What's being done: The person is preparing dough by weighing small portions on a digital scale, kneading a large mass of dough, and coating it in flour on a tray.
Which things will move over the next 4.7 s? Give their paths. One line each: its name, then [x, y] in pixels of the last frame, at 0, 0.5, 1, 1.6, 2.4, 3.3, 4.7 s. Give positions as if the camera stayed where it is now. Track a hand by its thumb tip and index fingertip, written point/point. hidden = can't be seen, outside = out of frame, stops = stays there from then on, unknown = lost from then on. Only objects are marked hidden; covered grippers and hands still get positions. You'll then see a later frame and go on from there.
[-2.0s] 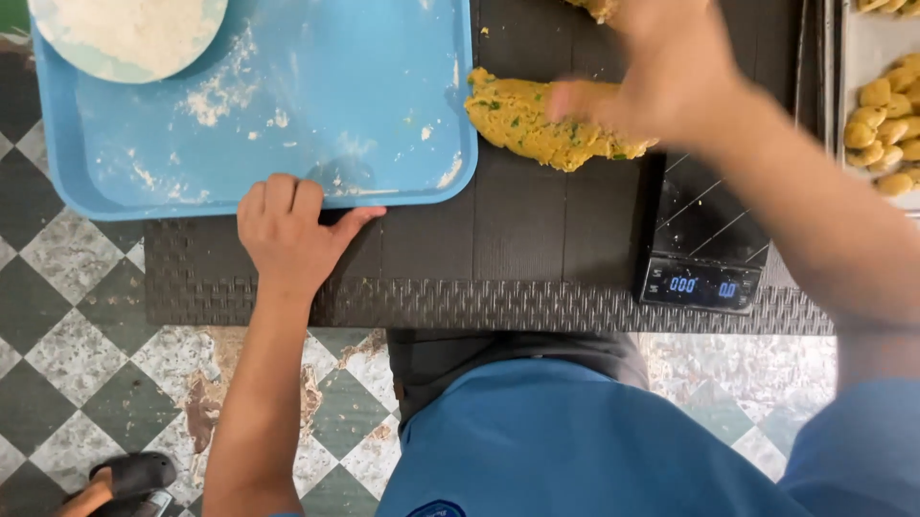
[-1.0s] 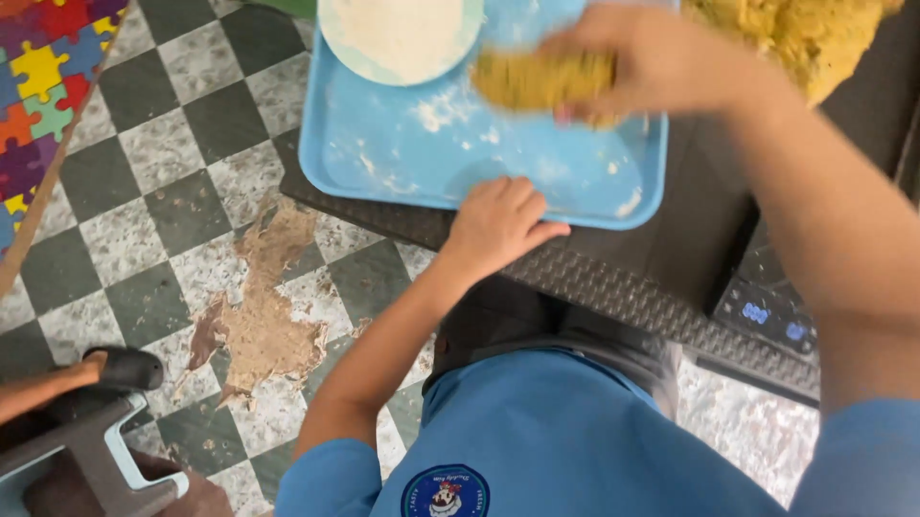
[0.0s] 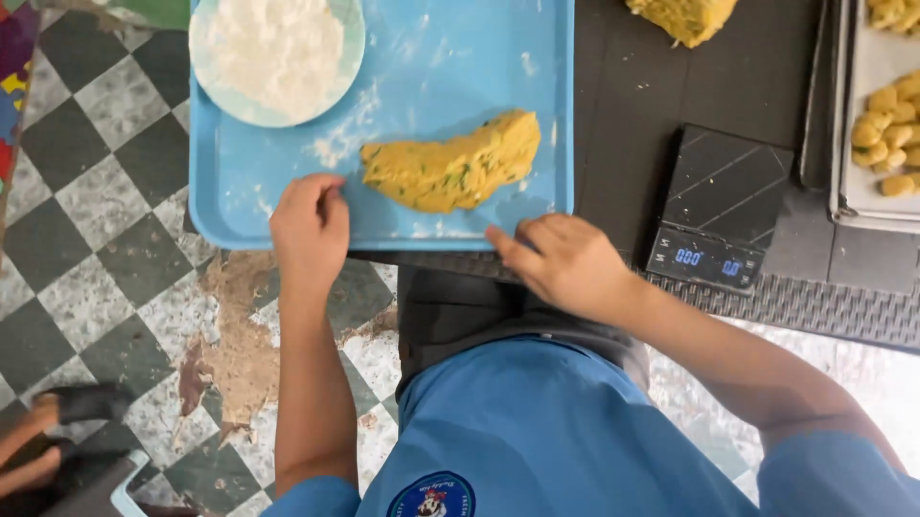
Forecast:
yellow herb dough piece: [453, 168] [453, 168] [453, 168] [478, 223] [485, 205] [513, 196] [515, 185]
blue plastic tray: [385, 101] [441, 139] stops
black digital scale: [722, 208] [722, 208] [731, 160] [743, 124] stops
left hand: [329, 191]/[340, 185] [353, 214]/[359, 197] [349, 212]/[356, 185] [468, 275]/[463, 190] [478, 254]/[461, 170] [502, 235]/[477, 164] [535, 144]/[559, 133]
right hand: [506, 262]/[495, 238] [629, 279]/[667, 223] [720, 243]/[776, 166] [504, 261]/[488, 182] [511, 249]/[502, 165] [553, 216]/[541, 155] [628, 159]/[648, 118]

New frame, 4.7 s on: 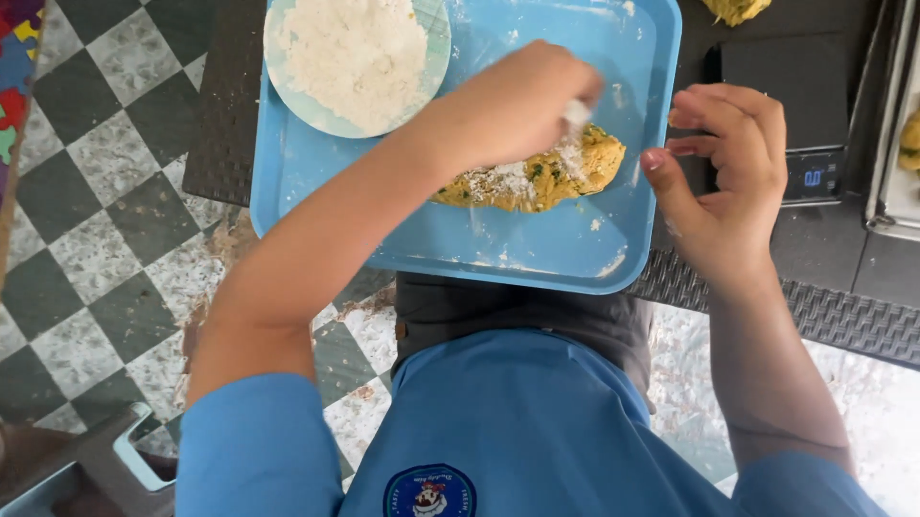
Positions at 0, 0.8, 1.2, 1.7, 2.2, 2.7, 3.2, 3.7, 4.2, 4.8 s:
yellow herb dough piece: [529, 175] [529, 175] [529, 175] [523, 169] [536, 137] [518, 116] [503, 106] [514, 61] [548, 118] [520, 142]
left hand: [556, 125]/[583, 115] [434, 149]/[454, 162] [555, 154]/[575, 167] [446, 228]/[465, 130] [489, 176]/[482, 131] [483, 188]/[475, 125] [446, 185]/[452, 130] [450, 164]/[446, 129] [491, 218]/[493, 166] [497, 168]/[504, 106]
right hand: [656, 149]/[683, 105] [628, 139]/[641, 109] [664, 141]/[685, 107] [557, 217]/[560, 113] [600, 139]/[579, 70] [566, 172]/[499, 85] [486, 149]/[487, 83] [557, 57]/[528, 30] [514, 196]/[507, 141] [523, 175]/[524, 105]

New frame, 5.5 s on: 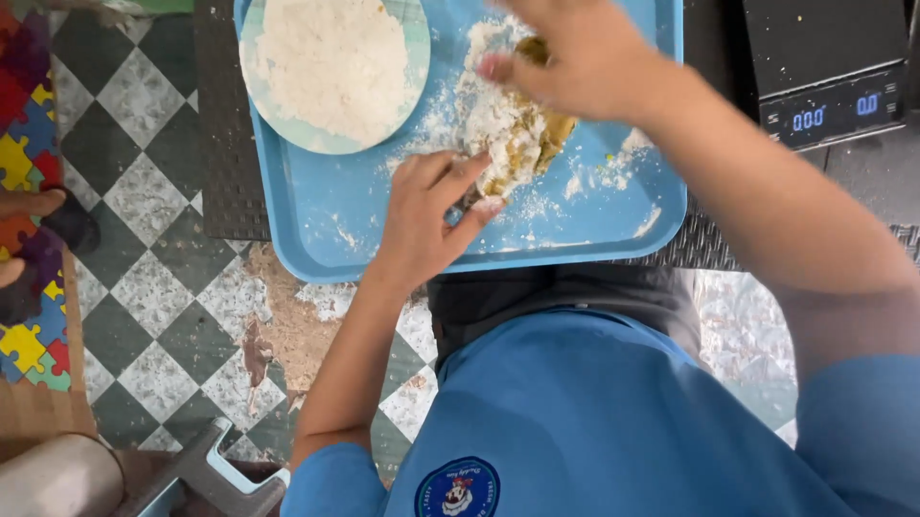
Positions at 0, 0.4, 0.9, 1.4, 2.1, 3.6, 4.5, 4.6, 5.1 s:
yellow herb dough piece: [520, 129] [534, 167] [528, 165] [521, 105] [511, 135] [533, 172] [567, 160] [554, 148] [544, 144]
left hand: [497, 205]/[490, 164] [496, 225]/[495, 183] [468, 206]/[479, 177] [494, 196]/[472, 162] [508, 219]/[476, 157] [379, 105]/[377, 70] [562, 102]/[571, 113] [512, 95]/[524, 97] [473, 245]/[463, 149]

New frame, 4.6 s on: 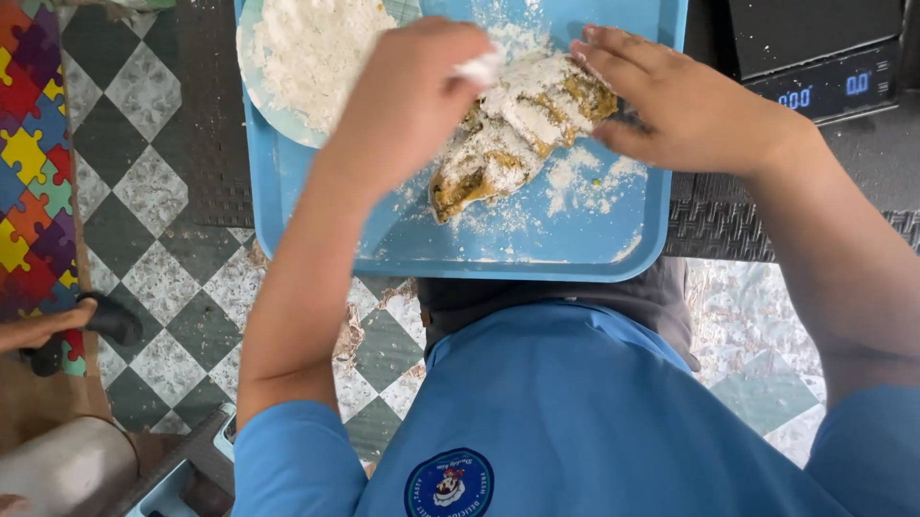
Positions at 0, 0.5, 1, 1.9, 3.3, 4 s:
yellow herb dough piece: [520, 132] [511, 128] [430, 174] [489, 123] [522, 140] [515, 134]
left hand: [476, 78]/[488, 80] [446, 231]/[432, 134] [467, 205]/[449, 135] [463, 202]/[440, 166] [525, 105]/[533, 84] [484, 168]/[466, 83]
right hand: [606, 133]/[577, 45] [602, 115]/[579, 55] [478, 231]/[420, 112] [467, 95]/[473, 43] [567, 81]/[554, 40] [542, 55]/[599, 95]

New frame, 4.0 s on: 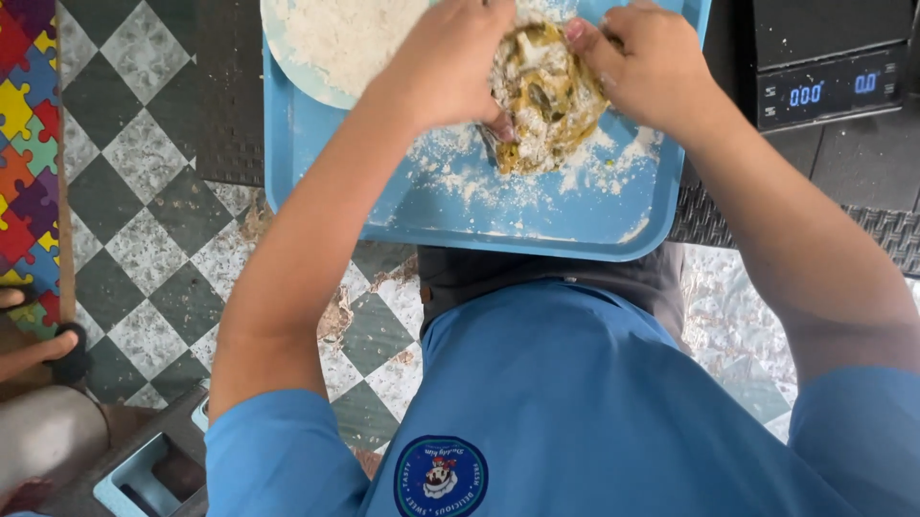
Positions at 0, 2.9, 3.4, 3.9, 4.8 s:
yellow herb dough piece: [543, 98] [521, 69] [543, 9] [530, 33] [545, 29]
left hand: [504, 135]/[495, 47] [445, 101]/[466, 74] [423, 85]/[425, 45] [378, 94]/[384, 74] [407, 74]/[413, 54]
right hand: [574, 23]/[624, 69] [480, 145]/[494, 1] [521, 13]/outside [489, 58]/[485, 3] [549, 66]/outside

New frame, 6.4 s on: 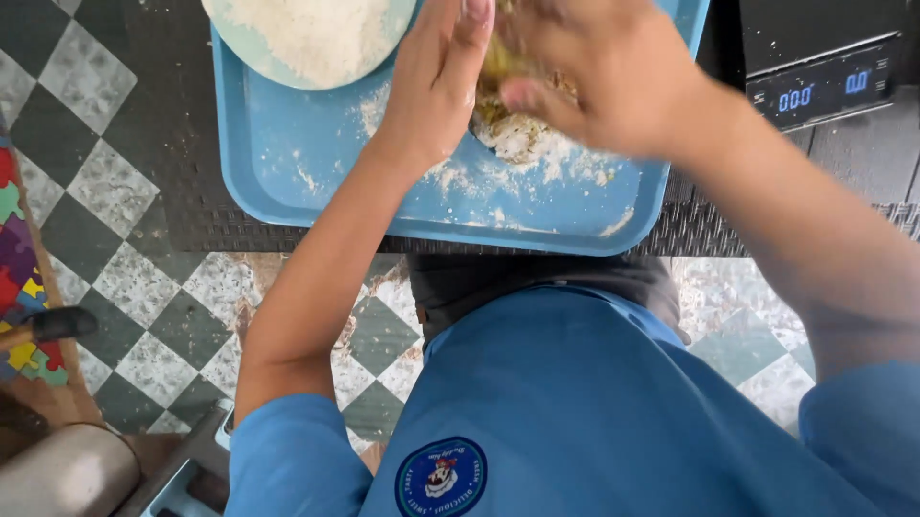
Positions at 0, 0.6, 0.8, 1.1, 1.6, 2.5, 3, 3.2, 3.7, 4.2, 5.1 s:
yellow herb dough piece: [520, 93] [563, 119] [560, 129] [548, 117] [542, 83] [543, 94] [543, 113] [546, 90] [554, 107] [554, 121] [537, 109]
left hand: [480, 30]/[493, 59] [551, 199]/[542, 140] [538, 167]/[530, 166] [543, 204]/[532, 123] [539, 175]/[508, 126] [489, 32]/outside [573, 1]/outside outside [549, 196]/[548, 129] [571, 228]/[552, 123] [496, 194]/[446, 96]
right hand: [514, 114]/[519, 62] [589, 207]/[554, 188] [590, 179]/[584, 152] [550, 214]/[542, 103] [571, 167]/[535, 78] outside/[565, 1] [509, 18]/outside [511, 16]/outside [556, 190]/[544, 152] [565, 215]/[555, 122] [621, 149]/[593, 6]

